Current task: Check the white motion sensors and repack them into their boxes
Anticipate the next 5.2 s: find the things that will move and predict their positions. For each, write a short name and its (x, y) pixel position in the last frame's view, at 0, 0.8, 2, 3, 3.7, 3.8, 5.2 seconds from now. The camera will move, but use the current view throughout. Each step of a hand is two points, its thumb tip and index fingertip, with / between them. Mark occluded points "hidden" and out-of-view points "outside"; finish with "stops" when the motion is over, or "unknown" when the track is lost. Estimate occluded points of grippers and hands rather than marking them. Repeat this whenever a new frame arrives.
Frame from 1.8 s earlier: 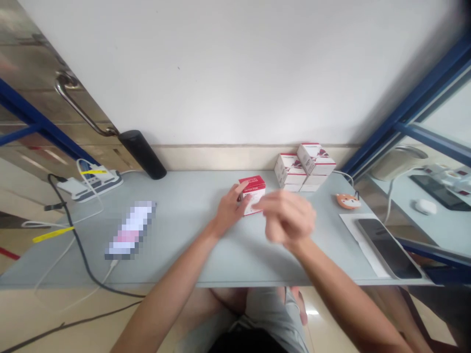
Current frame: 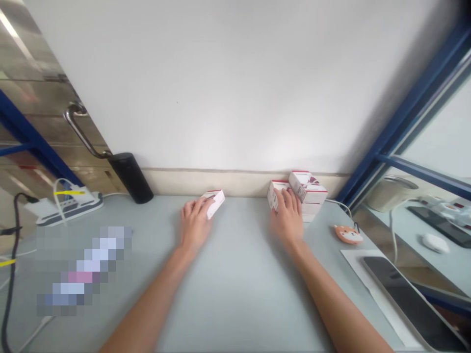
red and white cardboard box: (281, 194) (250, 214) (242, 214) (245, 206) (239, 202) (241, 200) (244, 212)
left hand: (208, 214)/(214, 202) (208, 214)/(216, 202) (246, 225)/(235, 198) (242, 228)/(243, 198) (233, 229)/(237, 222) (235, 228)/(238, 212) (243, 228)/(255, 222)
right hand: (278, 209)/(275, 190) (252, 214)/(253, 204) (249, 220)/(248, 210) (257, 218)/(252, 210) (263, 229)/(250, 225) (266, 227)/(256, 210) (255, 211)/(254, 214)

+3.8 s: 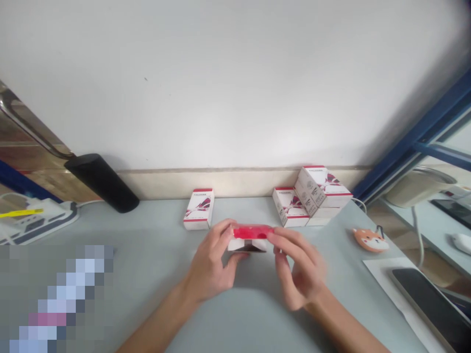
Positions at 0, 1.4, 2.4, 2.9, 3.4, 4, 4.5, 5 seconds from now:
red and white cardboard box: (249, 240) (258, 274) (264, 266) outside stops
white motion sensor: hidden hidden (295, 205) (264, 232) (252, 246) (246, 241) (236, 232) (217, 230)
clear plastic bag: hidden (266, 220) (291, 204) (268, 231) (257, 244) (253, 239) (291, 216) hidden
left hand: (238, 249)/(241, 233) (249, 249)/(265, 246) (231, 228)/(235, 221) (257, 259)/(258, 234) (249, 257)/(245, 234) (246, 254)/(235, 225) (233, 243)/(230, 222) (209, 238)/(208, 219)
right hand: (281, 256)/(268, 240) (262, 222)/(260, 226) (328, 209)/(316, 207) (295, 225)/(286, 225) (280, 237)/(271, 238) (277, 226)/(270, 228) (307, 213)/(306, 203) (269, 232)/(265, 211)

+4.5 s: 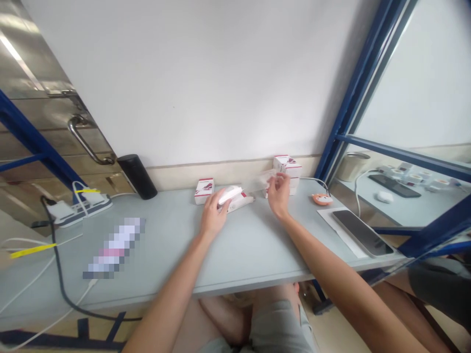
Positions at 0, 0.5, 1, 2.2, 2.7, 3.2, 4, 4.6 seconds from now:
white motion sensor: (230, 194) (217, 189) (242, 204) (247, 209) (249, 212) (248, 224) (244, 220) (243, 221)
clear plastic bag: (264, 183) hidden hidden (249, 189) stops
left hand: (228, 200)/(226, 189) (213, 190)/(212, 186) (246, 219)/(240, 206) (252, 223)/(243, 191) (251, 228)/(250, 197) (248, 218)/(252, 208) (239, 212)/(252, 210) (239, 214)/(250, 210)
right hand: (272, 177)/(273, 175) (251, 193)/(248, 181) (252, 186)/(241, 190) (267, 176)/(262, 178) (291, 166)/(283, 168) (306, 168)/(299, 169) (310, 173)/(302, 173) (307, 172)/(299, 173)

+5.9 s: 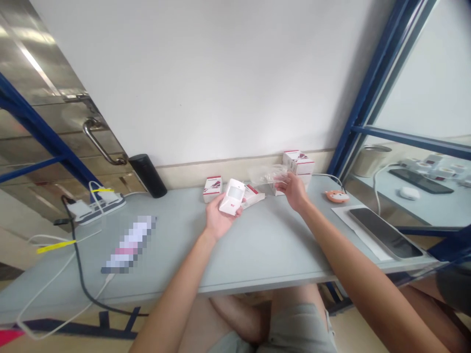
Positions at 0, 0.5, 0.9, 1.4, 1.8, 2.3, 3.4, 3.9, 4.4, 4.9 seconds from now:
white motion sensor: (233, 197) (233, 198) (230, 197) (239, 203) (242, 205) (241, 202) (251, 197) (251, 198) (237, 192) (240, 194)
clear plastic bag: (267, 176) (262, 182) (262, 182) (262, 184) (261, 184) (252, 180) (252, 193) (251, 195) (237, 192) (238, 194)
left hand: (227, 192)/(239, 192) (227, 193)/(239, 192) (224, 192)/(237, 192) (233, 196)/(245, 198) (236, 197)/(249, 195) (238, 196)/(240, 190) (255, 212)/(244, 192) (256, 213)/(243, 195) (238, 193)/(236, 188) (239, 196)/(235, 187)
right hand: (285, 170)/(282, 175) (276, 177)/(275, 181) (277, 175)/(278, 180) (277, 176)/(278, 179) (275, 176)/(276, 180) (252, 192)/(245, 196) (254, 214)/(252, 206) (254, 219)/(250, 209) (256, 191)/(252, 187) (252, 194)/(250, 190)

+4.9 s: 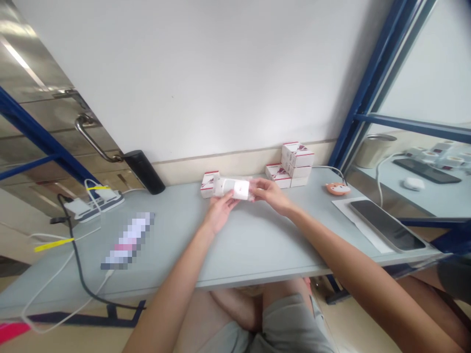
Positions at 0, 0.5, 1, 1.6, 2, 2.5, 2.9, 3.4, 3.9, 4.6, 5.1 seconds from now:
red and white cardboard box: (233, 188) (233, 188) (233, 188) (233, 188) (233, 188) (233, 188) (233, 188) (233, 188) (234, 195) (236, 195) (239, 199)
white motion sensor: (235, 188) (242, 189) (243, 192) (244, 202) (249, 189) (242, 188) (236, 197) (243, 185) (246, 184) (254, 173) (255, 186)
clear plastic bag: (234, 188) (242, 189) (243, 192) (244, 202) (249, 189) (241, 188) (236, 197) (243, 185) (246, 184) (254, 173) (255, 185)
left hand: (235, 191)/(231, 182) (245, 199)/(227, 176) (241, 195)/(236, 187) (235, 190)/(242, 192) (246, 204)/(244, 185) (228, 185)/(232, 189) (223, 184)/(230, 190) (223, 184)/(223, 183) (236, 203)/(233, 199) (235, 206)/(232, 199) (239, 208)/(236, 194)
right hand: (248, 188)/(246, 185) (258, 183)/(257, 180) (255, 186)/(259, 190) (253, 189)/(253, 187) (261, 181)/(259, 176) (255, 181)/(256, 173) (247, 202)/(242, 185) (247, 195)/(247, 179) (251, 193)/(249, 178) (255, 185)/(262, 187) (253, 194)/(252, 184)

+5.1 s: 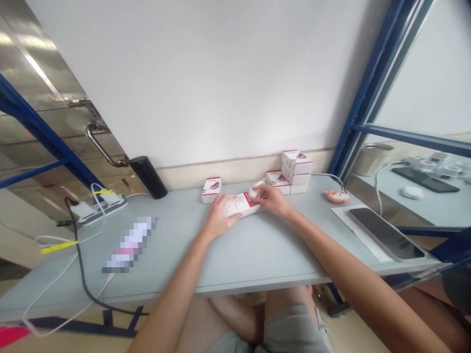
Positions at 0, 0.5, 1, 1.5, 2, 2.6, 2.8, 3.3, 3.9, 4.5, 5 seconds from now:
red and white cardboard box: (240, 206) (234, 204) (232, 202) (231, 201) (231, 204) (235, 202) (235, 200) (238, 208) (240, 211) (239, 207) (235, 196)
white motion sensor: (255, 192) (253, 182) (249, 182) (244, 180) (249, 181) hidden hidden hidden hidden hidden hidden
clear plastic bag: (256, 191) (254, 181) (250, 180) (245, 177) (250, 179) hidden hidden hidden hidden hidden hidden
left hand: (240, 214)/(237, 200) (234, 208)/(227, 193) (231, 204)/(225, 194) (230, 201)/(225, 194) (234, 204)/(228, 195) (239, 209)/(231, 190) (243, 210)/(232, 187) (247, 207)/(228, 183) (251, 212)/(240, 195) (242, 204)/(239, 194) (222, 197)/(219, 189)
right hand: (254, 200)/(253, 191) (254, 198)/(253, 201) (255, 201)/(243, 187) (255, 198)/(258, 169) (260, 195)/(263, 170) (254, 204)/(245, 199) (254, 205)/(245, 199) (253, 191)/(249, 183) (250, 192)/(255, 170) (251, 191)/(253, 195) (245, 205)/(250, 182)

